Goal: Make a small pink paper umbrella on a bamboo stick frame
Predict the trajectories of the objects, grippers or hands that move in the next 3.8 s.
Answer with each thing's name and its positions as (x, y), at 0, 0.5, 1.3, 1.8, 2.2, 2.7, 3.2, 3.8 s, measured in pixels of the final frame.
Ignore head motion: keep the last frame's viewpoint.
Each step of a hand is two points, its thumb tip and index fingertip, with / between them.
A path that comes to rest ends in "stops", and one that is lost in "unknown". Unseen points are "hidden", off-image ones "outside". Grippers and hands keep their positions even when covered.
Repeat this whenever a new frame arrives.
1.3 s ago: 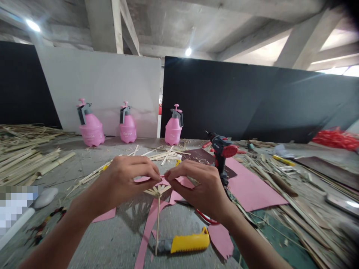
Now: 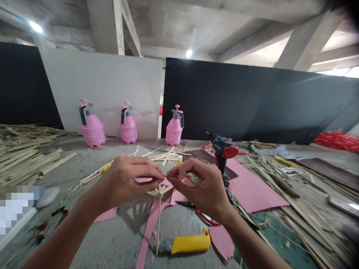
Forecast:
small pink paper piece: (162, 178) (166, 174) (167, 173) (165, 176) (165, 176) (169, 174) stops
left hand: (161, 180)/(164, 183) (160, 174)/(167, 177) (160, 175)/(168, 175) (166, 178)/(171, 175) (165, 176)/(170, 176) (164, 177)/(170, 175) (164, 178)/(170, 172) (163, 177)/(166, 178)
right hand: (173, 178)/(181, 182) (176, 176)/(190, 180) (178, 177)/(194, 180) (176, 179)/(189, 181) (176, 179)/(189, 182) (177, 176)/(190, 179) (176, 172)/(185, 177) (175, 173)/(177, 176)

